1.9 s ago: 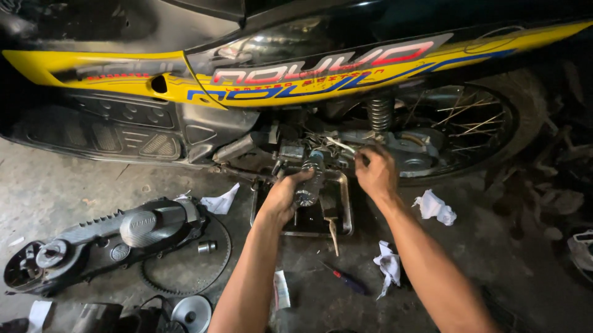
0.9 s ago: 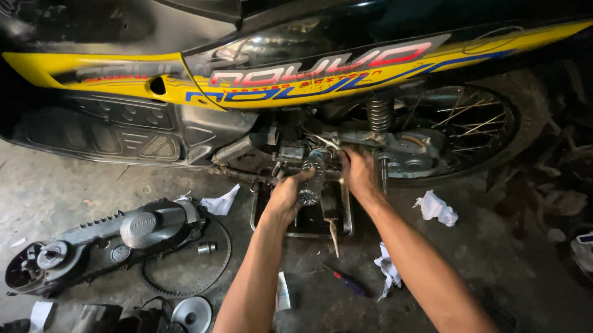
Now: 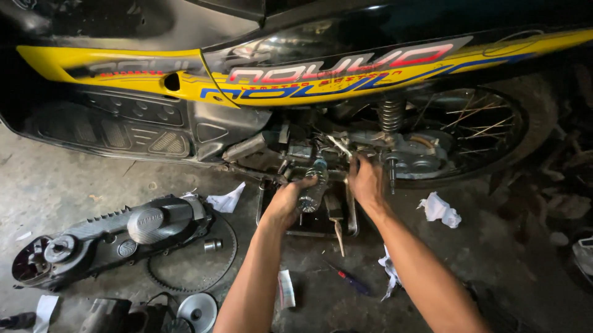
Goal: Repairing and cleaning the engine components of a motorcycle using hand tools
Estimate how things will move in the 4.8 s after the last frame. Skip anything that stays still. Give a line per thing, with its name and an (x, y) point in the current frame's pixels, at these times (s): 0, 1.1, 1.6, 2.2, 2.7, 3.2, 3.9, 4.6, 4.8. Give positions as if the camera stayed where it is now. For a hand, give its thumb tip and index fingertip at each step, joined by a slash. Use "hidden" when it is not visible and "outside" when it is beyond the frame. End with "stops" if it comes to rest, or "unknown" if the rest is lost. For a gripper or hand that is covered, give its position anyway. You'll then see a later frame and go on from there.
white toothbrush: (343, 148) (345, 150) (343, 156) (341, 168) (346, 174) (344, 174) (343, 173) (346, 161) (351, 164)
left hand: (317, 177)/(312, 178) (324, 180)/(319, 183) (318, 177)/(313, 181) (323, 180)/(316, 185) (324, 194)/(309, 175) (313, 197)/(306, 189) (307, 182)/(302, 195) (316, 179)/(312, 189) (315, 182)/(310, 191)
right hand: (350, 160)/(349, 164) (359, 162)/(359, 161) (355, 164)/(355, 161) (351, 178)/(353, 178) (351, 186)/(352, 187) (352, 187)/(351, 185) (352, 188)/(352, 186) (348, 181)/(351, 177) (357, 178)/(360, 179)

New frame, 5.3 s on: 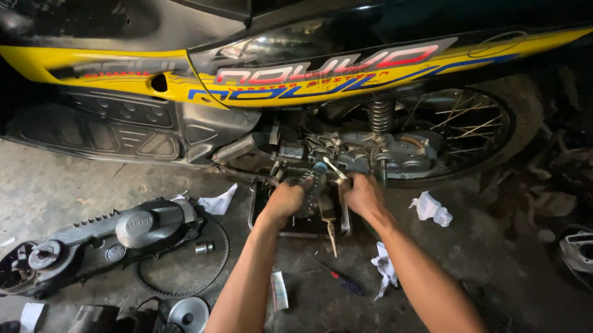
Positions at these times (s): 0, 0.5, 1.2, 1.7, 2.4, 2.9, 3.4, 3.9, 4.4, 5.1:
clear plastic bottle with blue cap: (310, 185) (311, 185) (304, 180) (304, 178) (302, 175) (310, 183) (308, 183) (306, 185) (318, 187) (307, 188)
white toothbrush: (336, 170) (340, 169) (338, 160) (327, 162) (323, 162) (354, 167) (339, 163) (350, 167) (352, 171) (332, 167)
left hand: (311, 181)/(308, 190) (306, 191)/(305, 194) (310, 181)/(307, 184) (312, 180)/(304, 186) (300, 179)/(299, 181) (313, 182)/(312, 187) (310, 185)/(309, 188) (312, 184)/(308, 188) (320, 192)/(319, 199) (307, 190)/(308, 194)
right hand: (345, 185)/(345, 182) (346, 184)/(347, 184) (348, 177)/(346, 179) (331, 179)/(322, 180) (326, 178)/(323, 181) (357, 183)/(358, 183) (346, 180)/(346, 179) (358, 182)/(355, 182) (356, 181)/(356, 183) (342, 183)/(340, 187)

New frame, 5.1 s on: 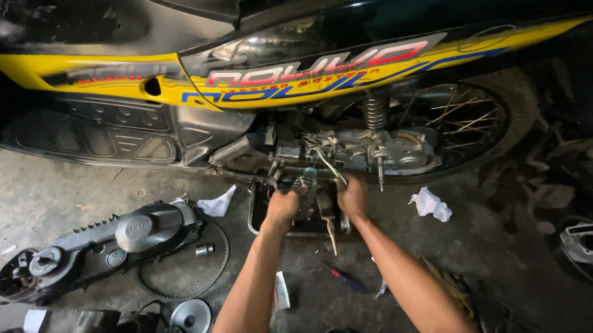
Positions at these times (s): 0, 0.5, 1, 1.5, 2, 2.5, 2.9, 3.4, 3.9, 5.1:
clear plastic bottle with blue cap: (304, 187) (309, 188) (309, 187) (310, 187) (298, 187) (299, 187) (297, 184) (295, 181) (296, 181) (293, 172)
white toothbrush: (330, 166) (342, 162) (345, 170) (336, 165) (332, 162) (316, 173) (320, 160) (319, 158) (323, 153) (320, 150)
left hand: (304, 189)/(305, 194) (303, 193)/(304, 199) (301, 192)/(304, 198) (302, 192)/(302, 197) (300, 190)/(300, 196) (299, 187)/(299, 194) (297, 184)/(298, 191) (300, 182)/(299, 187) (301, 181)/(303, 185) (302, 168)/(298, 171)
right hand: (340, 181)/(338, 185) (351, 178)/(348, 181) (350, 190)/(349, 188) (344, 183)/(344, 189) (339, 181)/(340, 185) (325, 185)/(324, 187) (326, 175)/(322, 174) (329, 172)/(328, 169) (332, 172)/(328, 167) (329, 165)/(328, 160)

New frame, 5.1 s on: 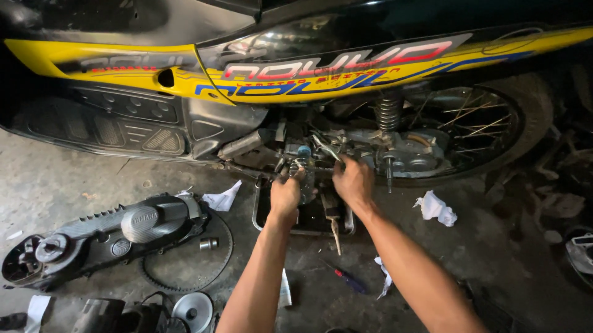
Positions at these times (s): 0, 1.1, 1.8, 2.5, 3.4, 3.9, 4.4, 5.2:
white toothbrush: (328, 151) (325, 151) (319, 140) (319, 142) (322, 142) (317, 143) stops
left hand: (310, 168)/(305, 170) (310, 163)/(304, 170) (303, 165)/(311, 171) (304, 167)/(311, 170) (302, 164)/(310, 166) (298, 163)/(305, 166) stops
right hand: (336, 166)/(335, 160) (328, 162)/(330, 171) (325, 153)/(325, 155) (328, 166)/(326, 165) (330, 159)/(329, 155) (325, 158)/(320, 162) (322, 162)/(325, 160) (320, 158)/(320, 156)

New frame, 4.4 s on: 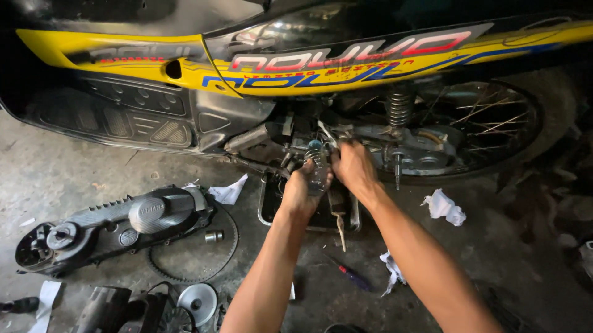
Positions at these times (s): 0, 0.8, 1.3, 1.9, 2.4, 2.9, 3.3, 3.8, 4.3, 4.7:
white toothbrush: (329, 136) (328, 137) (327, 136) (332, 132) (331, 132) (330, 137) (333, 135) (327, 140) (335, 154) (339, 147)
right hand: (334, 157)/(337, 155) (332, 153)/(332, 151) (333, 145)/(335, 150) (343, 141)/(342, 137) (342, 142)/(338, 138) (337, 149)/(341, 152) (341, 149)/(342, 155) (332, 153)/(333, 159) (342, 176)/(343, 177) (347, 161)/(347, 164)

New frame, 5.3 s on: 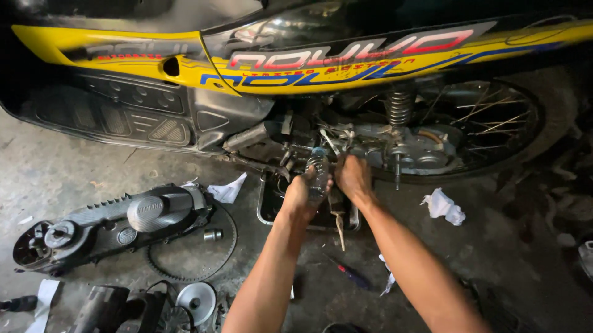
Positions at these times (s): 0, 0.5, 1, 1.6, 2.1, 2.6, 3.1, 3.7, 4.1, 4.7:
white toothbrush: (331, 144) (341, 151) (337, 148) (344, 152) (336, 153) (342, 152) (350, 156) (334, 153) (337, 151) (340, 142)
right hand: (339, 164)/(339, 168) (347, 168)/(349, 174) (347, 161)/(347, 162) (354, 170)/(354, 174) (346, 173)/(346, 175) (350, 169)/(349, 176) (360, 176)/(358, 180) (343, 170)/(343, 173) (345, 161)/(345, 168) (352, 145)/(348, 153)

